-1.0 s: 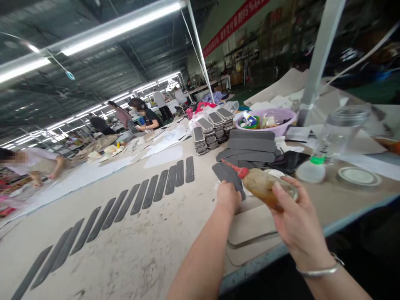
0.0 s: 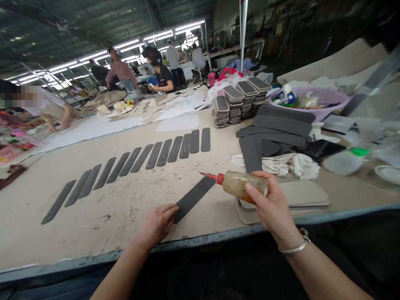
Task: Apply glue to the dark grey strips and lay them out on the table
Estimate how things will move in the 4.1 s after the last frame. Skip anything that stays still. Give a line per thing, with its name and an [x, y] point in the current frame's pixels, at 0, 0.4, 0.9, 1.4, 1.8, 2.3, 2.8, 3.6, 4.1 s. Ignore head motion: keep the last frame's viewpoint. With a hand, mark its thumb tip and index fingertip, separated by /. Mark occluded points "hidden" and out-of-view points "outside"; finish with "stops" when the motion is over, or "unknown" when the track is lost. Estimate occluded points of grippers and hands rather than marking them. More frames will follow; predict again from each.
glue squeeze bottle with red nozzle: [241, 184] [196, 213] [191, 210] [221, 183] [201, 203] [193, 217] [223, 192] [226, 183] [228, 179]
dark grey strip: [194, 196] [184, 196] [185, 195] [187, 196] [185, 195] [185, 196] [188, 195] stops
left hand: [172, 215]/[179, 210] [168, 226]/[173, 222] [168, 225]/[173, 223] [170, 225]/[172, 222] [169, 223]/[172, 223] [170, 224]/[173, 223] [173, 222]/[172, 222] [172, 220]/[173, 222] [171, 220]/[172, 222]
right hand: [247, 185]/[254, 175] [201, 219]/[200, 207] [196, 217]/[193, 207] [224, 188]/[225, 179] [204, 208]/[205, 198] [196, 223]/[194, 211] [226, 195]/[228, 186] [229, 186]/[233, 177] [229, 181]/[232, 174]

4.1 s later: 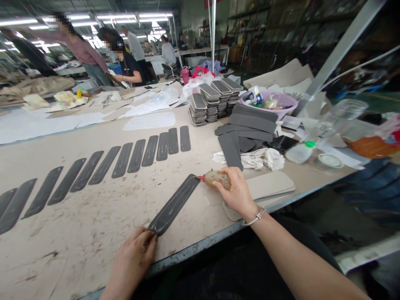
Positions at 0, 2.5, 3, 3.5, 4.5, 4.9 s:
glue squeeze bottle with red nozzle: [216, 179] hidden hidden [233, 166] [281, 154] [272, 157]
dark grey strip: [175, 204] outside hidden hidden outside outside
dark grey strip: [231, 150] [231, 150] [231, 150] [231, 150] [233, 145] [218, 159]
left hand: [154, 236]/[155, 238] outside unknown

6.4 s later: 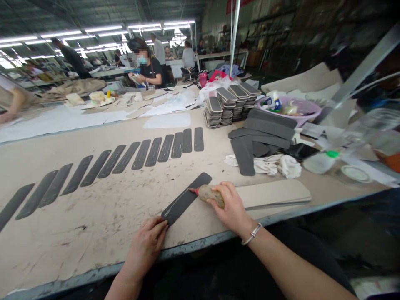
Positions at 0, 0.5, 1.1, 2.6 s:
glue squeeze bottle with red nozzle: [209, 194] [217, 185] [193, 217] [218, 188]
right hand: [212, 199]/[212, 191] [220, 190]/[223, 181] [197, 223]/[196, 211] [220, 191]/[222, 183]

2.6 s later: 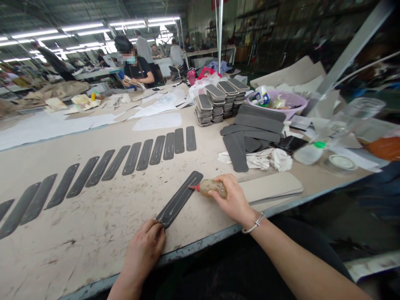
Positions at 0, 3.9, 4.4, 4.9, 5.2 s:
glue squeeze bottle with red nozzle: [211, 188] [247, 161] [290, 146] [286, 148] [280, 152]
dark grey strip: [236, 152] [236, 152] [237, 149] [222, 161] [212, 170]
left hand: [163, 230]/[164, 229] [161, 196]/[162, 195] [243, 164]/[239, 164] unknown
right hand: [213, 190]/[214, 182] [258, 159]/[260, 156] [307, 146]/[306, 146] [301, 148]/[300, 147] [295, 150]/[294, 148]

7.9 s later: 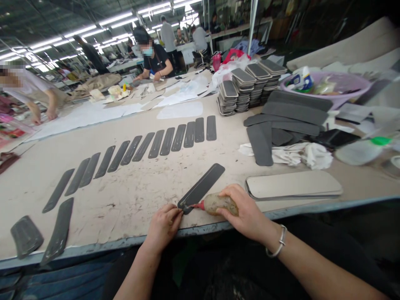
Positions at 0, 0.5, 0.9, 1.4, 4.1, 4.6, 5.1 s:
glue squeeze bottle with red nozzle: [218, 204] [240, 176] [229, 185] [239, 168] hidden [316, 146] [315, 145]
dark grey strip: [202, 187] [202, 188] [203, 188] [201, 188] [83, 216] stops
dark grey strip: [260, 144] [260, 144] [260, 144] [260, 144] [260, 144] [264, 153] hidden
left hand: [182, 212]/[183, 213] [182, 212]/[183, 212] [183, 213]/[183, 212] [183, 212]/[183, 212] [121, 193]/[123, 188] [260, 149]/[255, 146] unknown
right hand: [222, 208]/[220, 198] [241, 181]/[244, 173] [231, 190]/[232, 181] [241, 171]/[245, 163] unknown

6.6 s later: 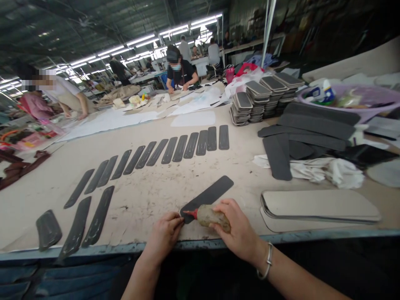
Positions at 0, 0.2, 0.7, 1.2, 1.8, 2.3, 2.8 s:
glue squeeze bottle with red nozzle: [211, 217] [211, 216] [244, 191] [218, 214] [229, 212] [234, 204] [251, 189]
right hand: [217, 223]/[215, 211] [216, 221]/[214, 210] [246, 195]/[248, 186] [223, 218]/[223, 207] [234, 217]/[233, 208] [239, 210]/[240, 199] [254, 193]/[257, 184]

